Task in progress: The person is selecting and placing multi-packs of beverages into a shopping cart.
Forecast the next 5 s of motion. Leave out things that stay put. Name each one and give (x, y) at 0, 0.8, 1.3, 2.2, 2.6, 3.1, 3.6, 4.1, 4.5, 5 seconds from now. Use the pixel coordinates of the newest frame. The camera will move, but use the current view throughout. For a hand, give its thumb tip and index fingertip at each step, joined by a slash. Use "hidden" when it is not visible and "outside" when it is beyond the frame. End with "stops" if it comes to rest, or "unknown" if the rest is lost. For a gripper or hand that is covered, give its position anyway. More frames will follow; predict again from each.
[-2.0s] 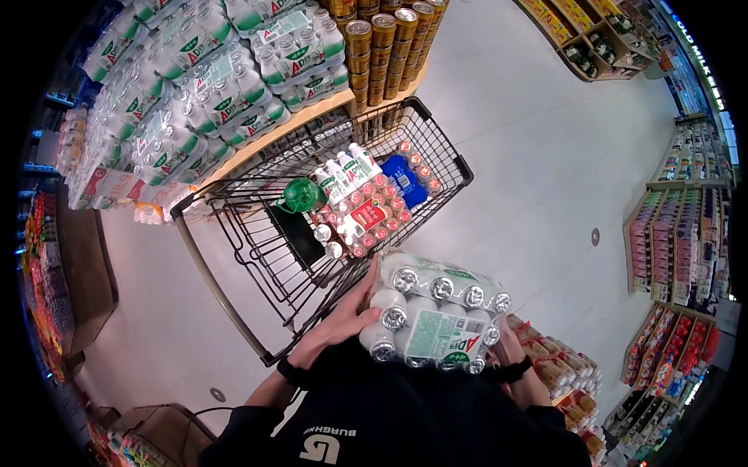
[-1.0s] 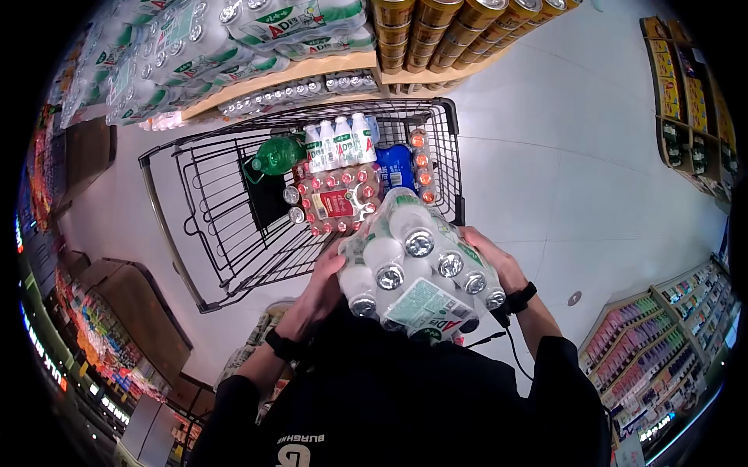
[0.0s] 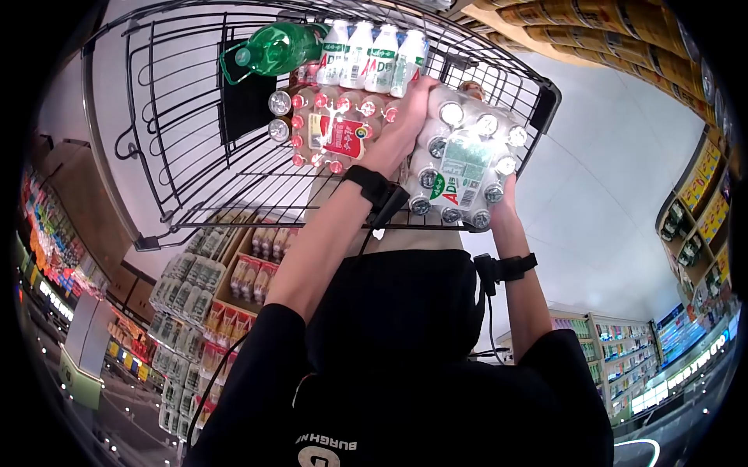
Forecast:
shrink-wrapped multi-pack of white AD milk bottles: (465, 158) (460, 150) (459, 149) (454, 146) (452, 144) (449, 144) (451, 153) stops
black wire shopping cart: (321, 123) (321, 123) (321, 123) (321, 123) (321, 123) (321, 123) (321, 123) (321, 123) (296, 102) (296, 98)
left hand: (429, 79)/(440, 95) (433, 83)/(441, 93) (433, 83)/(439, 98) (467, 145)/(475, 106) (461, 159)/(477, 118) (457, 163)/(478, 121) (351, 216)/(358, 191) (140, 248)/(117, 239) (126, 210)/(122, 204) (123, 209)/(125, 205)
right hand: (504, 158)/(480, 152) (497, 146)/(478, 137) (499, 146)/(479, 137) (474, 125)/(485, 105) (468, 141)/(486, 111) (460, 147)/(485, 116) (441, 167)/(467, 137) (318, 225)/(331, 206) (314, 220)/(327, 209) (313, 222)/(320, 214)

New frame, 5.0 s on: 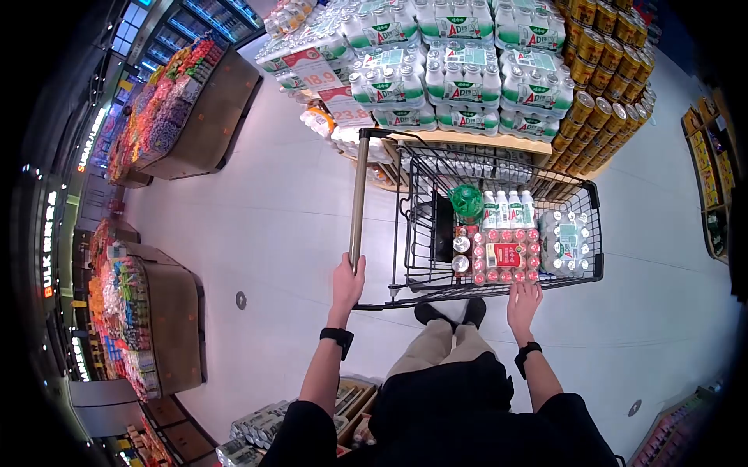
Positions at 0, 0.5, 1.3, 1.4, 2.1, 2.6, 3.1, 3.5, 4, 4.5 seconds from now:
shrink-wrapped multi-pack of white AD milk bottles: (566, 243) (566, 243) (566, 243) (566, 243) (566, 243) (566, 241) (566, 240) (570, 240) (590, 242) (610, 247)
black wire shopping cart: (485, 225) (479, 233) (455, 228) (454, 228) (457, 224) (468, 214) (464, 211) (477, 213) (518, 231) (549, 249)
left hand: (363, 257)/(355, 262) (354, 261)/(354, 251) (341, 297)/(346, 275) (337, 294)/(345, 274) (344, 199)/(359, 182) (364, 165)/(367, 162) (355, 170)/(365, 165) (360, 177)/(369, 171) (392, 198)/(399, 193) (431, 219)/(437, 213)
right hand: (514, 285)/(515, 284) (437, 282)/(443, 271) (347, 301)/(357, 280) (350, 302)/(360, 281) (336, 276)/(352, 301) (349, 254)/(360, 265) (361, 249)/(360, 255) (375, 256)/(370, 262) (412, 283)/(409, 285) (454, 309)/(455, 309)

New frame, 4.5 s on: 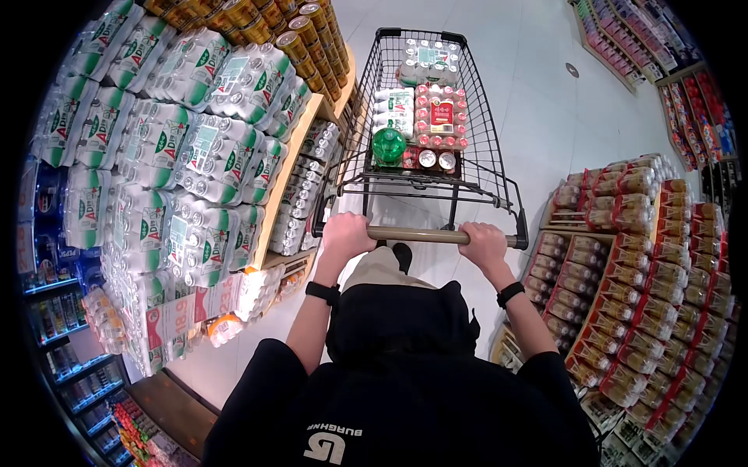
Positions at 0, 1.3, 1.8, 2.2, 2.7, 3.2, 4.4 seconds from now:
shrink-wrapped multi-pack of white AD milk bottles: (429, 62) (442, 20) (436, 8) outside outside outside outside
black wire shopping cart: (420, 124) (447, 36) (445, 15) (441, 2) outside outside outside
left hand: (366, 240)/(360, 232) (426, 116)/(419, 115) (428, 81)/(423, 81) (435, 59)/(429, 58) (437, 40)/(431, 40) (435, 20)/(430, 22) outside
right hand: (465, 235)/(465, 234) (508, 119)/(510, 116) (505, 83)/(506, 80) (503, 57)/(502, 54) (492, 30)/(493, 28) (476, 6)/(475, 4) outside

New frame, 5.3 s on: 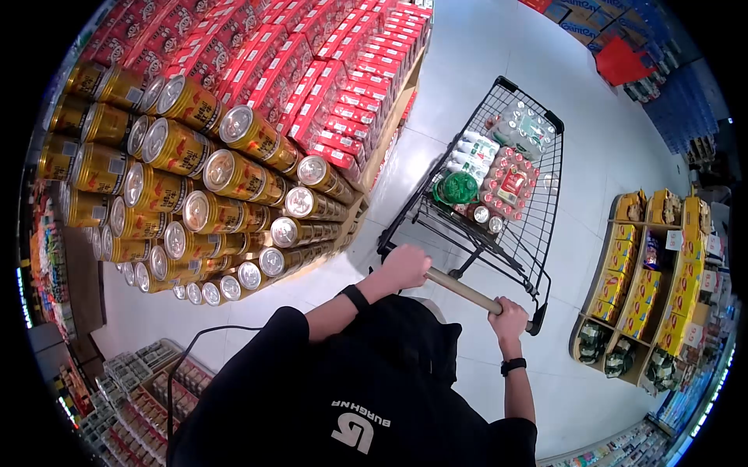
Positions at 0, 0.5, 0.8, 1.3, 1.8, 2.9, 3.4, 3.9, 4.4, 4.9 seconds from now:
shrink-wrapped multi-pack of white AD milk bottles: (524, 131) (520, 103) (526, 88) (521, 71) (510, 54) (486, 21) (494, 10) (502, 14) (521, 36) (534, 49)
black wire shopping cart: (487, 187) (489, 157) (500, 137) (503, 117) (500, 100) (484, 54) (490, 38) (499, 41) (515, 65) (533, 78)
left hand: (420, 277)/(417, 267) (437, 243)/(434, 235) (445, 218)/(440, 214) (455, 185)/(451, 180) (471, 158)/(467, 153) (473, 91)/(470, 89) (468, 78)/(465, 74) (472, 71)/(472, 72) (482, 82)/(483, 83) (520, 99)/(521, 101)
right hand: (496, 307)/(496, 306) (510, 275)/(511, 275) (518, 252)/(519, 250) (529, 213)/(535, 214) (541, 180)/(546, 181) (533, 117)/(538, 117) (522, 97)/(527, 101) (529, 96)/(534, 99) (538, 107)/(545, 110) (566, 122)/(567, 120)

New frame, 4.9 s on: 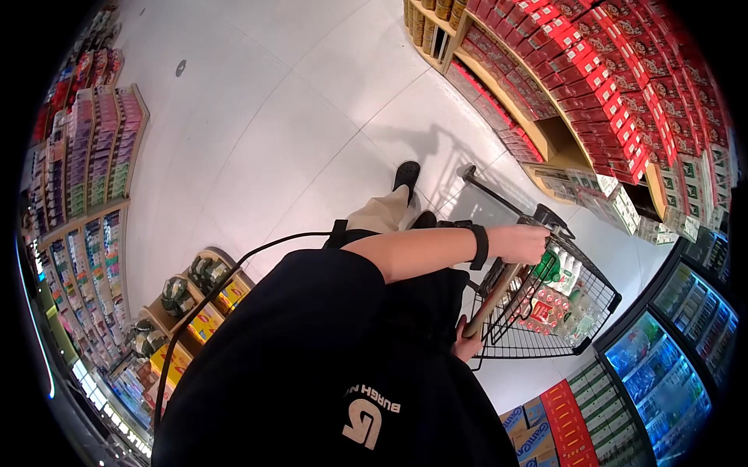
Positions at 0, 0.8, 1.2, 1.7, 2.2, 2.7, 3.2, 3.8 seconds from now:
shrink-wrapped multi-pack of white AD milk bottles: (581, 320) (554, 365) (526, 385) (542, 382) (547, 387) (532, 384) (523, 365) (519, 327)
black wire shopping cart: (543, 294) (517, 347) (494, 367) (495, 379) (496, 390) (487, 392) (487, 381) (506, 352)
left hand: (522, 254)/(518, 254) (481, 313)/(480, 314) (466, 334)/(465, 336) (421, 376)/(423, 376) (412, 408)/(415, 406) (406, 423)/(404, 421) (423, 427)/(421, 423) (472, 417)/(468, 408)
right hand: (465, 315)/(467, 322) (448, 366)/(450, 369) (445, 383)/(448, 384) (438, 408)/(442, 410) (446, 426)/(451, 426) (453, 433)/(455, 431) (474, 428)/(475, 427) (520, 396)/(522, 395)

